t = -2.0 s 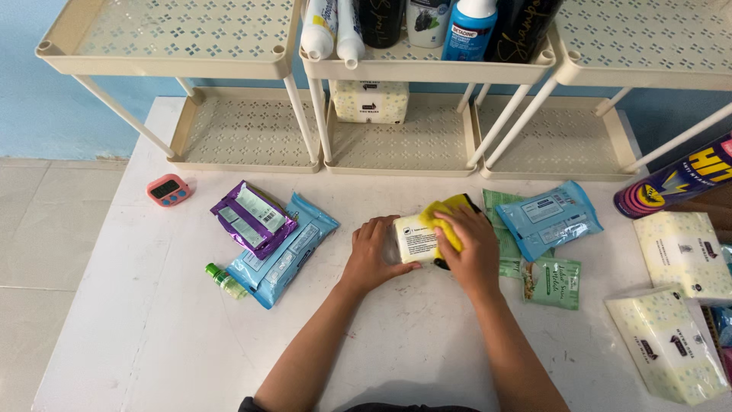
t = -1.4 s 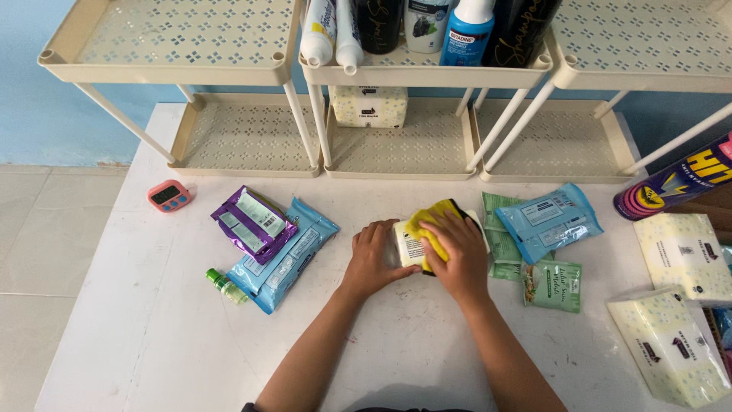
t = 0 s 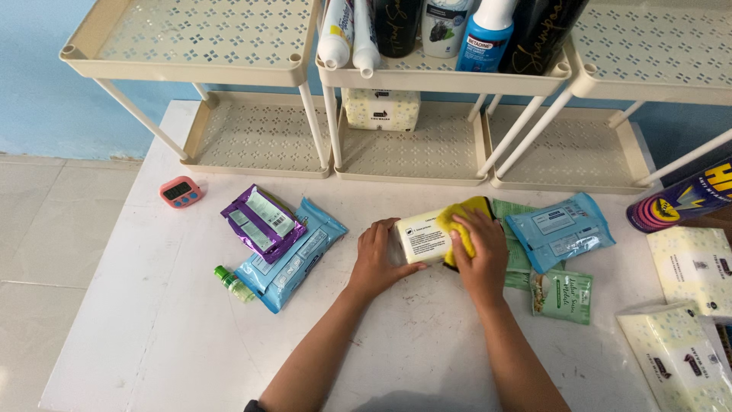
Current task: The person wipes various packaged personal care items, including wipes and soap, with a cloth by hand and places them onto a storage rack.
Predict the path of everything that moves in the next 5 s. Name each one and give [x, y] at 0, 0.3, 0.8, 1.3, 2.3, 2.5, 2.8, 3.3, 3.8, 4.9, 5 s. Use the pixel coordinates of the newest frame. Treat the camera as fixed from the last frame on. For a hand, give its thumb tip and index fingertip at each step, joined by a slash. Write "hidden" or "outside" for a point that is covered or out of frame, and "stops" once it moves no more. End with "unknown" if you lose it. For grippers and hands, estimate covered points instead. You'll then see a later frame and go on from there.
yellow cloth with black trim: [464, 225] [452, 230] [477, 225] [473, 226] [456, 228] [476, 226] [430, 235] [448, 230] [469, 226] [480, 227] [473, 226]
right hand: [453, 233]/[458, 217] [437, 246]/[443, 227] [468, 230]/[473, 214] [464, 229]/[470, 214] [438, 239]/[442, 220] [471, 226]/[476, 209] [416, 256]/[417, 234] [435, 245]/[439, 226] [458, 231]/[463, 215] [477, 225]/[482, 210] [467, 231]/[473, 214]

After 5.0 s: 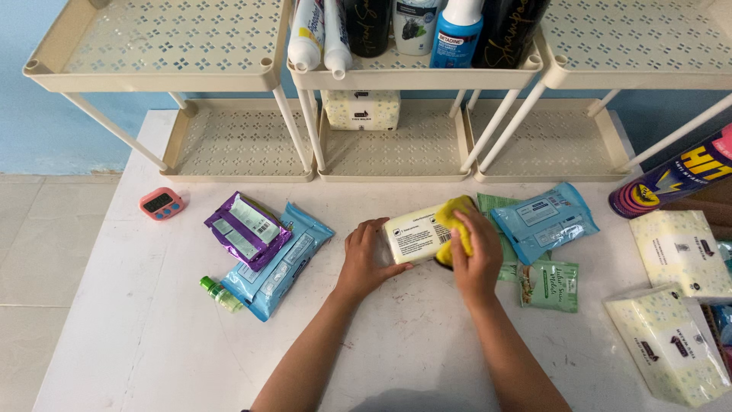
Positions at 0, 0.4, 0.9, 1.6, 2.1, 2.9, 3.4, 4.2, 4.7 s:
yellow cloth with black trim: [456, 223] [450, 224] [430, 230] [451, 223] [411, 236] [462, 226] [421, 232] [450, 225] [434, 232]
left hand: [413, 272]/[387, 223] [412, 270]/[388, 221] [411, 269]/[387, 220] [405, 263]/[388, 225] [403, 260]/[387, 224] [414, 267]/[391, 217] [405, 261]/[381, 210] [405, 273]/[389, 221] [407, 271]/[388, 221]
right hand: [451, 229]/[456, 211] [444, 227]/[449, 211] [417, 244]/[420, 221] [440, 235]/[443, 214] [404, 260]/[405, 234] [462, 225]/[470, 205] [414, 253]/[411, 230] [443, 230]/[447, 211] [421, 241]/[422, 221]

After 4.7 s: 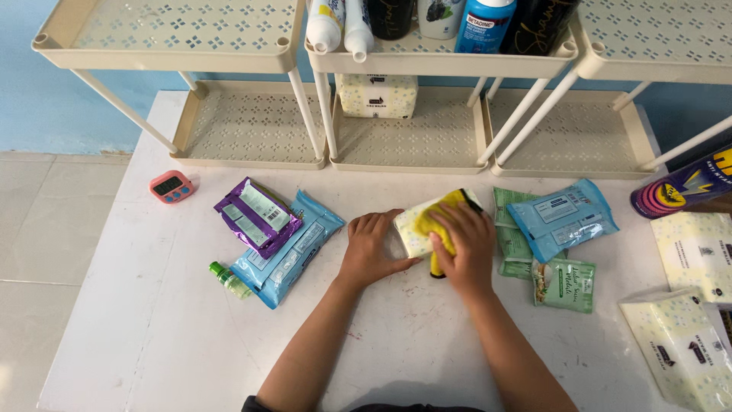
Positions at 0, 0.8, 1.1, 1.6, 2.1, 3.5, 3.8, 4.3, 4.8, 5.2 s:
cream patterned tissue pack: [436, 224] [433, 221] [434, 219] [433, 218] [414, 212] [398, 201] [404, 212] [407, 171] [399, 141] [392, 146]
yellow cloth with black trim: [446, 223] [475, 221] [420, 231] [429, 230] [465, 222] [460, 231] stops
left hand: [417, 262]/[399, 211] [415, 259]/[395, 200] [399, 234]/[395, 208] [401, 232]/[395, 209] [377, 215]/[378, 198] [385, 233]/[364, 210] [387, 243]/[370, 218] [377, 202]/[341, 167] [373, 189]/[352, 156] [358, 175]/[340, 150]
right hand: [433, 233]/[434, 212] [473, 216]/[480, 199] [416, 256]/[414, 234] [424, 250]/[423, 229] [457, 229]/[465, 209] [451, 226]/[471, 198] [450, 230]/[468, 195] [442, 184]/[459, 155] [440, 134]/[444, 131] [417, 152]/[434, 110]

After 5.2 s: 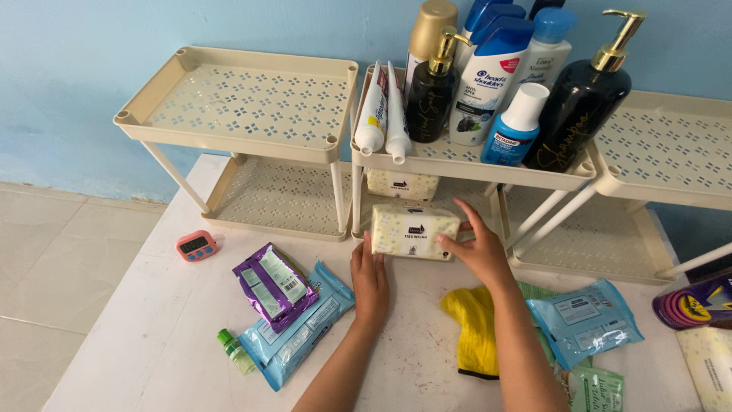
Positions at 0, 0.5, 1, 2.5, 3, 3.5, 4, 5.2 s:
cream patterned tissue pack: [415, 232] [406, 214] [400, 205] stops
yellow cloth with black trim: [476, 328] [476, 328] [476, 328] [475, 318] [473, 321] [473, 321] [472, 334] [454, 317]
light blue Kodomo baby wipes pack: [584, 322] [584, 322] [584, 322] [584, 322] [596, 319] [583, 313] [455, 291] [455, 324]
left hand: [380, 256]/[366, 231] [391, 270]/[382, 240] [390, 271]/[382, 239] [500, 329]/[510, 315] [581, 368]/[549, 292] [574, 344]/[546, 286] [438, 327]/[412, 275] [431, 370]/[411, 296]
right hand: [439, 241]/[456, 205] [427, 231]/[438, 202] [398, 231]/[395, 220] [612, 345]/[615, 336] [615, 354]/[617, 345] [617, 357]/[621, 348] [493, 343]/[498, 317] [443, 332]/[446, 308]

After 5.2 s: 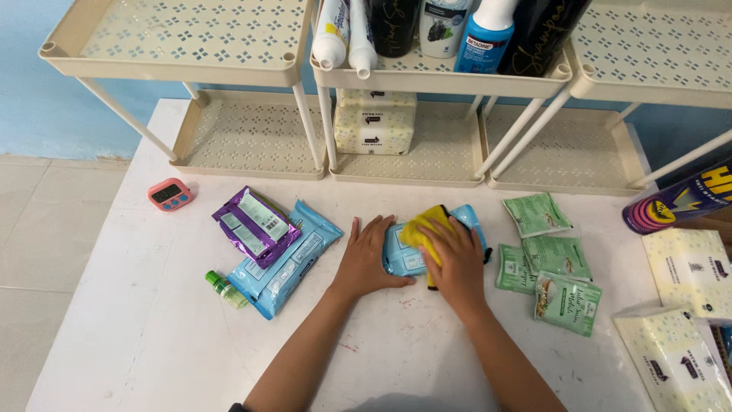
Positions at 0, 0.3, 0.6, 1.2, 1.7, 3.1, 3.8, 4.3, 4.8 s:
yellow cloth with black trim: [432, 235] [466, 226] [413, 236] [442, 224] [465, 226] [459, 225] [462, 227] [499, 231] [464, 230]
left hand: [412, 284]/[390, 219] [415, 283]/[392, 220] [413, 283]/[392, 218] [413, 285]/[392, 218] [413, 286]/[391, 219] [415, 286]/[393, 218] [414, 285]/[403, 222] [393, 247]/[396, 238] [413, 281]/[387, 217]
right hand: [421, 248]/[424, 225] [458, 233]/[466, 214] [405, 254]/[407, 228] [431, 242]/[438, 215] [464, 229]/[472, 213] [452, 230]/[460, 213] [456, 229]/[462, 212] [507, 239]/[511, 219] [468, 237]/[475, 215]

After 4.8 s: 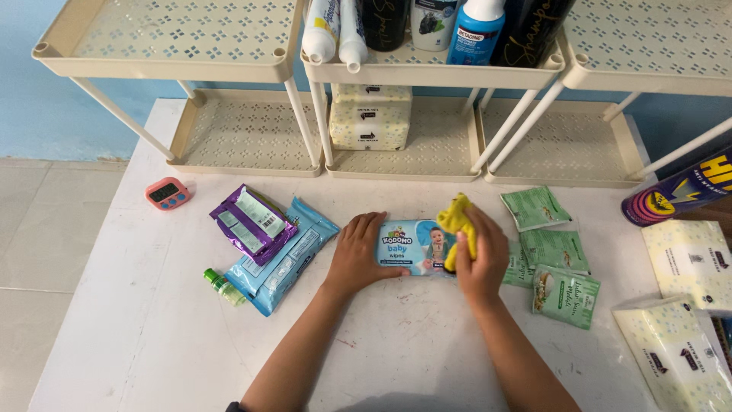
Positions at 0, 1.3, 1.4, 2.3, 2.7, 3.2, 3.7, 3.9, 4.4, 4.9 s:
yellow cloth with black trim: [459, 225] [446, 228] [467, 223] [446, 223] [450, 227] [485, 215] stops
light blue Kodomo baby wipes pack: [423, 247] [421, 245] [423, 245] [422, 243] [424, 245] [404, 226] [378, 140] [377, 139] stops
left hand: [409, 277]/[383, 214] [412, 284]/[386, 218] [411, 281]/[386, 217] [410, 280]/[384, 216] [410, 277]/[387, 218] [398, 252]/[386, 215] [365, 222]/[348, 181] [365, 222]/[350, 181] [365, 223]/[352, 182] [362, 225]/[358, 189]
right hand: [463, 231]/[469, 210] [444, 233]/[448, 214] [463, 226]/[470, 207] [437, 239]/[440, 216] [447, 232]/[449, 213] [408, 233]/[410, 200] [385, 147]/[390, 122] [378, 143]/[382, 122] [372, 142]/[379, 119] [373, 177]/[375, 154]

